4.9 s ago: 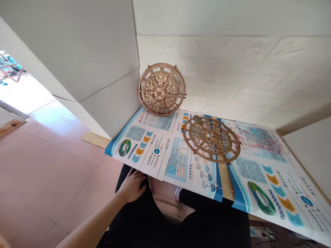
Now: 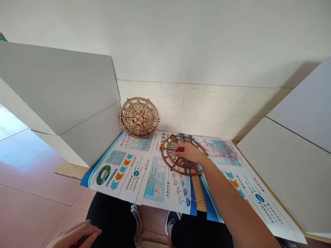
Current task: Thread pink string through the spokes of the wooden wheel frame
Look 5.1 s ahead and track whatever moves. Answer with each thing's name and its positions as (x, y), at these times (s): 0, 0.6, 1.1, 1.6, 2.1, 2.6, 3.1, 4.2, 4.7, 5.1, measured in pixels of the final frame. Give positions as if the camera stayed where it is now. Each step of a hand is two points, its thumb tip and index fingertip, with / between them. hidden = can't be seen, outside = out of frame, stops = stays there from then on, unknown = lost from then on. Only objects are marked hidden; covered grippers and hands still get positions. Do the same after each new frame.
round wooden wheel frame: (183, 154) (183, 154) (186, 157) (185, 156) (183, 154) (179, 147) (179, 148) stops
pink string: (189, 196) (189, 196) (189, 196) (187, 192) (187, 188) (186, 172) (188, 172) (192, 176) stops
right hand: (175, 152)/(175, 154) (187, 145)/(187, 144) (181, 146)/(181, 146) (181, 145)/(179, 143) (180, 141)/(180, 143) (174, 140)/(172, 138) (176, 142)/(173, 143) (179, 145)/(177, 147) (179, 143)/(178, 144) (177, 146)/(174, 147)

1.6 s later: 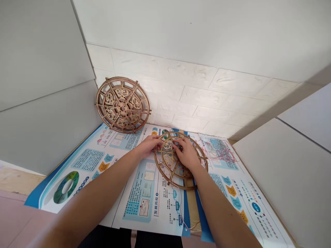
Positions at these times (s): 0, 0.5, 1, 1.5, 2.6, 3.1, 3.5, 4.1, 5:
round wooden wheel frame: (180, 160) (177, 158) (173, 150) stops
pink string: (179, 204) (180, 203) (180, 183) (182, 182) (186, 184) (185, 182) (186, 183) stops
left hand: (166, 144)/(166, 140) (164, 147)/(165, 138) (164, 141)/(160, 135) (163, 142)/(162, 135) (161, 144)/(163, 134) stops
right hand: (175, 145)/(172, 142) (175, 142)/(174, 143) (168, 140)/(165, 137) (170, 142)/(166, 143) (173, 145)/(170, 147) (174, 143)/(172, 144) (171, 147)/(167, 148) (169, 151)/(164, 153) (170, 148)/(165, 149)

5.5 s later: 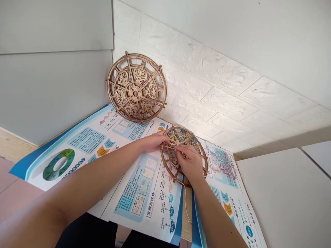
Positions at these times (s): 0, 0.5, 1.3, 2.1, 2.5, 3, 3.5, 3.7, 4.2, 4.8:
right hand: (179, 150)/(173, 149) (176, 154)/(171, 154) (177, 154)/(172, 153) (188, 165)/(183, 165) (182, 170)/(180, 170) (181, 167)/(186, 165) (179, 167)/(186, 167) (178, 167)/(186, 166) stops

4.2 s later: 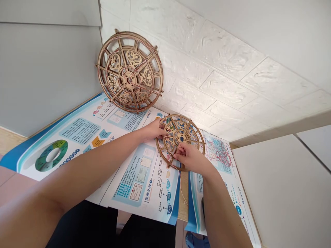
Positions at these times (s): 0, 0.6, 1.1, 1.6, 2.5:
right hand: (175, 155)/(182, 155) (174, 155)/(183, 155) (175, 153)/(181, 153) (177, 156)/(177, 154) (178, 157)/(175, 155)

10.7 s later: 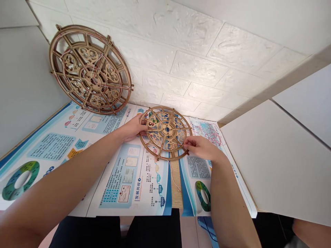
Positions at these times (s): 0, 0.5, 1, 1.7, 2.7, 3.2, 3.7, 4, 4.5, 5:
pink string: (170, 163) (171, 163) (171, 163) (171, 164) (170, 163) (169, 163) (175, 145) (180, 143) stops
right hand: (185, 147)/(186, 150) (184, 147)/(186, 150) (183, 146)/(186, 148) (184, 148)/(185, 148) (185, 148)/(186, 153) (183, 144)/(192, 152) (202, 141)/(200, 142) (211, 141)/(208, 141) (202, 144)/(203, 144) (197, 138)/(196, 137)

